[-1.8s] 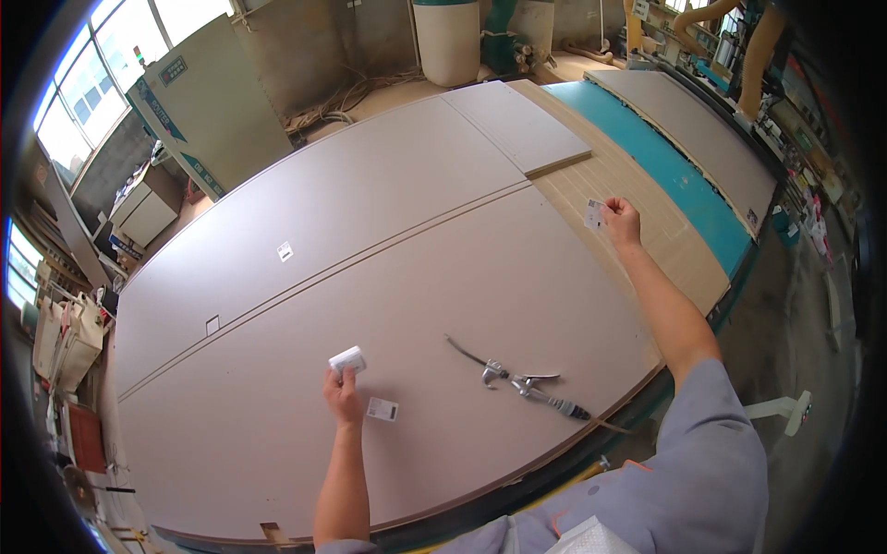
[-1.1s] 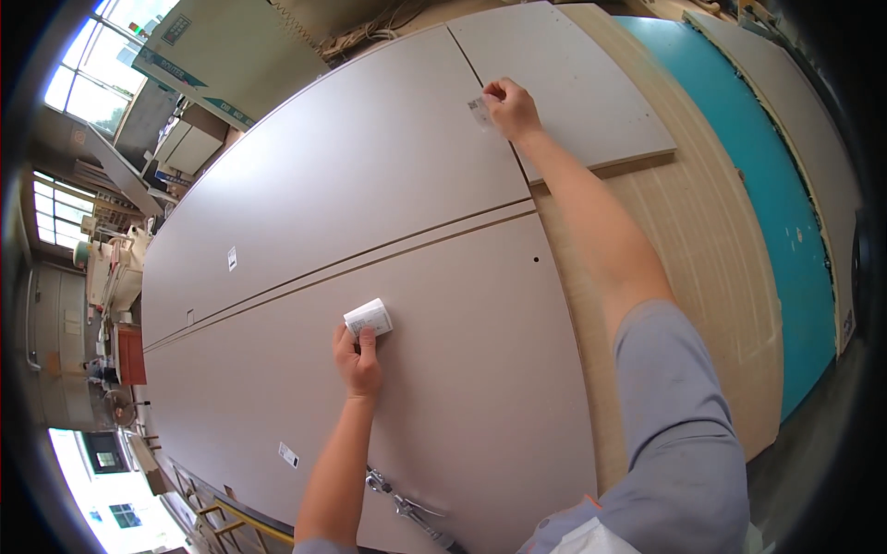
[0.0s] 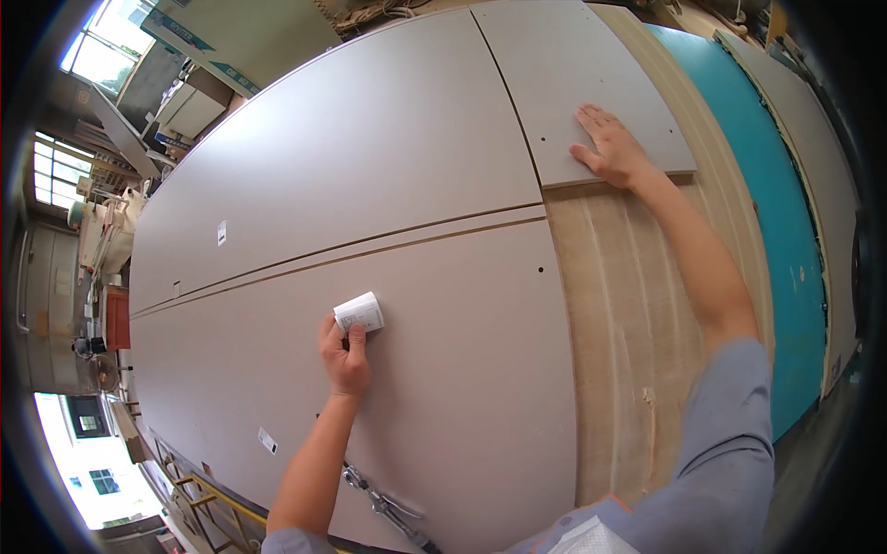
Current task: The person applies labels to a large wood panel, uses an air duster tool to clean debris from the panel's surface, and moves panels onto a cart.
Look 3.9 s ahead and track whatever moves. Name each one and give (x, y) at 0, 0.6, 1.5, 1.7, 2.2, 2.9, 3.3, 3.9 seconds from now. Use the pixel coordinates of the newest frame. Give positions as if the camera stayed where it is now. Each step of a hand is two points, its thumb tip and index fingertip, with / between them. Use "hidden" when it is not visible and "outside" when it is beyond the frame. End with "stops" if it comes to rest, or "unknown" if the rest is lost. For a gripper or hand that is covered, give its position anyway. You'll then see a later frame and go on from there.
white label roll: (359, 313) (358, 308) outside outside hidden hidden hidden hidden
small white printed label: (610, 99) (595, 132) stops
metal air duster gun with hose: (380, 501) (380, 501) (380, 501) (380, 501) (380, 501) (447, 502) (222, 526) outside
left hand: (359, 322)/(361, 318) (361, 315)/(363, 315) outside outside outside (235, 508)/(239, 501) (217, 496)/(220, 490) (246, 527)/(250, 519)
right hand: (582, 148)/(584, 110) (603, 173)/(615, 136) outside outside (344, 548)/(346, 543) (445, 513)/(468, 506) (228, 533)/(239, 536) outside

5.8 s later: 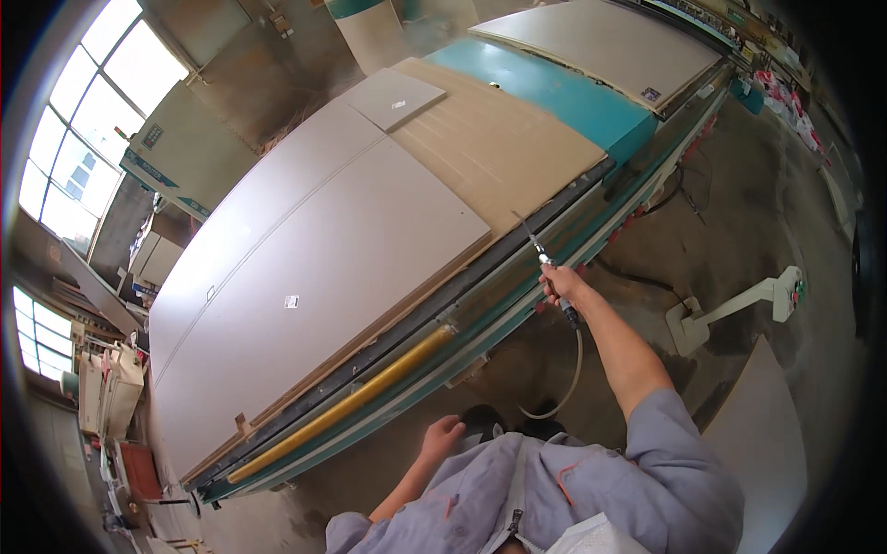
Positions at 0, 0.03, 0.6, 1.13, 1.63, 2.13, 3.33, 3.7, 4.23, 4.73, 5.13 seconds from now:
metal air duster gun with hose: (545, 260) (544, 256) (598, 224) (510, 226) (591, 220) (607, 321) (239, 524) (211, 533) (179, 505) stops
left hand: (456, 424)/(452, 417) (466, 422)/(462, 414) (604, 245)/(599, 241) (504, 215)/(512, 223) (583, 227)/(581, 239) (589, 299)/(602, 302) outside outside outside (214, 547)/(216, 547) (205, 535)/(207, 535)
right hand: (539, 266)/(539, 283) (541, 262)/(541, 279) (591, 244)/(583, 240) (785, 290)/(794, 288) (789, 283)/(793, 278) (639, 332)/(626, 313) (257, 515)/(261, 510) (227, 529)/(230, 523) (195, 505)/(198, 506) stops

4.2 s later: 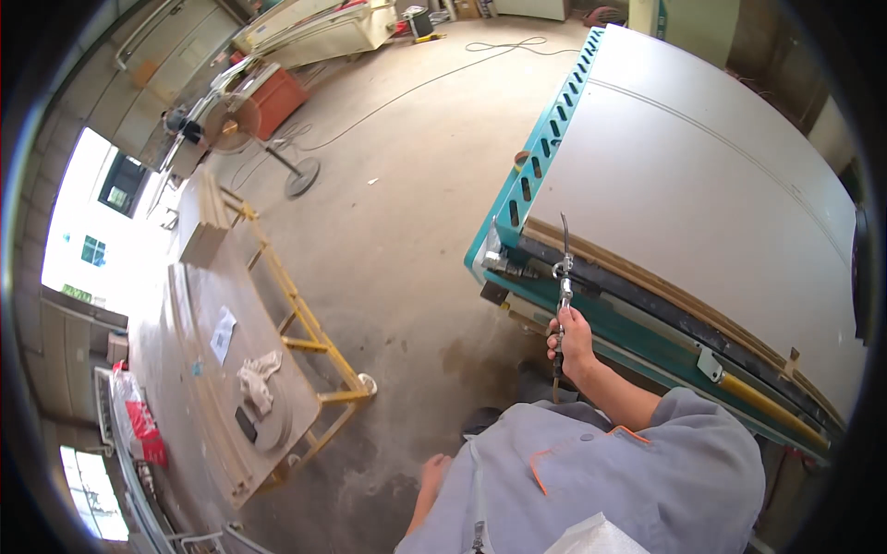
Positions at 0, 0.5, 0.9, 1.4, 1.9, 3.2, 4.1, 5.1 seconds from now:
metal air duster gun with hose: (565, 291) (498, 262) (496, 272) (615, 304) (719, 349) (785, 392) hidden (803, 394)
left hand: (448, 453)/(447, 453) (344, 299)/(347, 302) (348, 269)/(350, 272) (359, 292)/(360, 294) (436, 308)/(436, 304) (559, 341)/(551, 340) (668, 403)/(658, 401) (656, 489)/(651, 492)
right hand: (568, 310)/(561, 311) (488, 283)/(496, 283) (484, 279)/(491, 283) (609, 301)/(601, 303) (712, 345)/(704, 345) (780, 390)/(774, 389) unknown

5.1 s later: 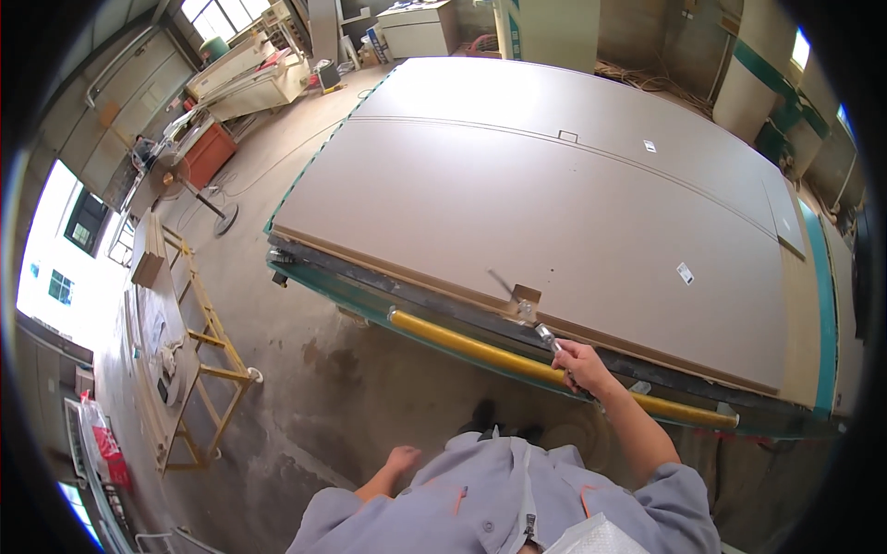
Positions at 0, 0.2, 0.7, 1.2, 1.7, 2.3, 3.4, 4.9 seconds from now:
metal air duster gun with hose: (545, 335) (544, 337) (755, 437) (795, 386) (794, 339) stops
large notched gray wood panel: (561, 229) (561, 229) (561, 229) (561, 229) (561, 229) (526, 253) (540, 245) (533, 310)
left hand: (419, 449)/(420, 454) (421, 429)/(419, 436) (448, 412)/(441, 416) (513, 437)/(504, 434) (545, 451)/(538, 455) (544, 427)/(540, 432) (445, 301)/(445, 303) (433, 369)/(437, 374)
right hand: (566, 347)/(559, 344) (567, 360)/(559, 344) (744, 441)/(741, 438) (788, 396)/(793, 394) (773, 367)/(782, 364) (760, 416)/(769, 417) (623, 392)/(615, 393) (542, 419)/(543, 419)

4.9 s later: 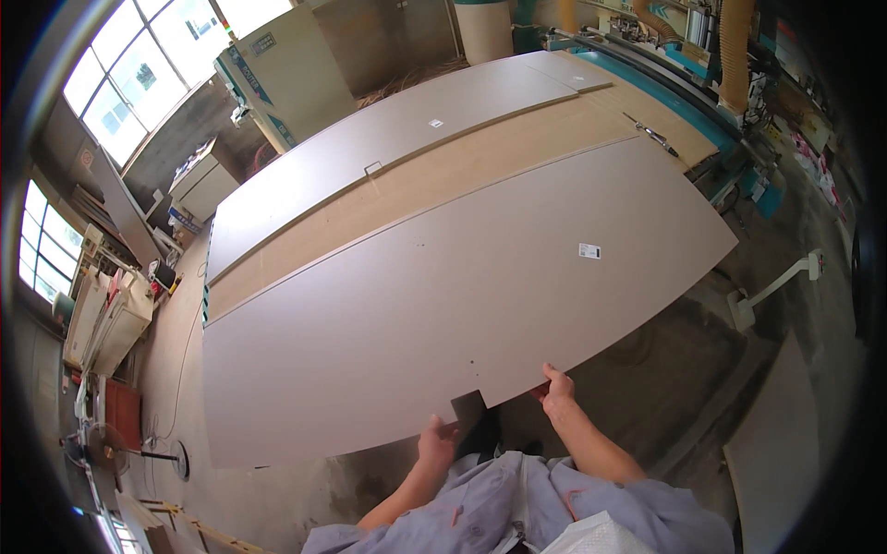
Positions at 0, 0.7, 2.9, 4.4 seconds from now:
large notched gray wood panel: (457, 305) (479, 356) (755, 455) hidden
left hand: (433, 415)/(440, 416) (389, 296)/(380, 292) unknown
right hand: (545, 364)/(545, 364) (572, 411)/(571, 409) outside unknown

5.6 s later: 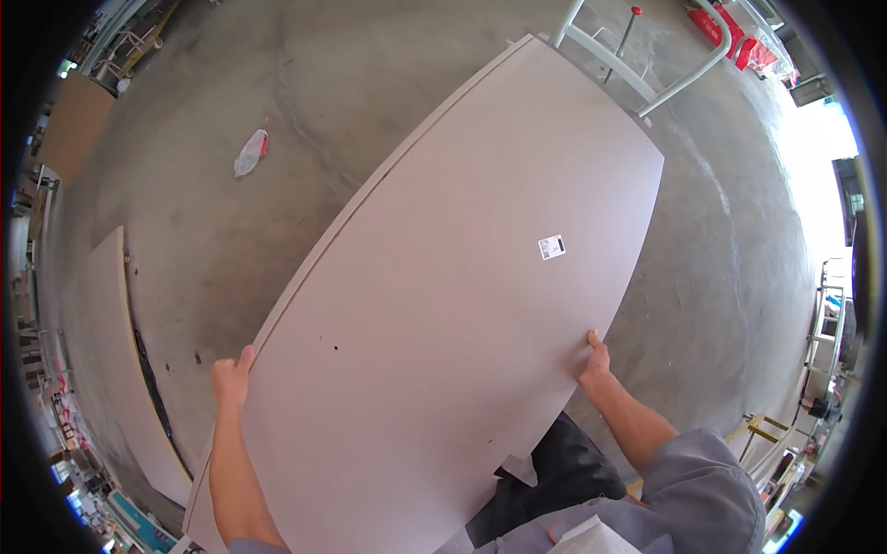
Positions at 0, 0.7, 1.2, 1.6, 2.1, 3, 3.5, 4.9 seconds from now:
large notched gray wood panel: (423, 374) (440, 318) (446, 305) (420, 292) (420, 292) (420, 292) hidden hidden
left hand: (251, 348)/(236, 375) (296, 272)/(279, 302) (300, 289)/(280, 293) (463, 479)/(444, 478) (543, 534)/(544, 532) outside outside outside
right hand: (591, 330)/(576, 332) (591, 272)/(581, 279) (586, 289)/(590, 302) (584, 338)/(587, 344) (564, 339)/(572, 325) (365, 546)/(367, 540) outside outside

